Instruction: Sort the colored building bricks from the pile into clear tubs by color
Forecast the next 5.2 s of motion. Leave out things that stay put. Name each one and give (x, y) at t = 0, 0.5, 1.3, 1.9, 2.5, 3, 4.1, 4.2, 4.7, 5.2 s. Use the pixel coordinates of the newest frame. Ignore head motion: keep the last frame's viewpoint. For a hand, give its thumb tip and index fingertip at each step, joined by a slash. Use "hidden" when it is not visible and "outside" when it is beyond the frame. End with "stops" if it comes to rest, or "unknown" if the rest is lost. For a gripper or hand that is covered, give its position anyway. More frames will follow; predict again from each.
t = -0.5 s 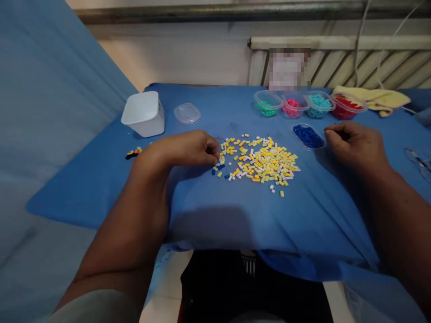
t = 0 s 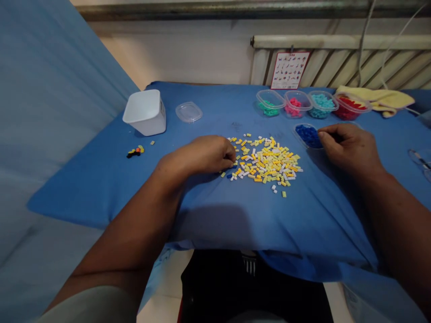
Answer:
left hand: (227, 164)/(231, 167) (229, 164)/(236, 168) (270, 163)/(269, 158) (272, 154)/(273, 153) (260, 132)/(258, 137) (231, 121)/(233, 125) (226, 152)/(226, 152) (224, 160)/(223, 159) (221, 170)/(223, 172) (218, 175)/(224, 176)
right hand: (321, 137)/(317, 134) (315, 138)/(311, 136) (270, 163)/(263, 162) (272, 160)/(269, 160) (307, 132)/(306, 132) (319, 125)/(315, 122) (324, 130)/(315, 122) (326, 130)/(317, 122) (324, 131)/(316, 124) (322, 132)/(313, 126)

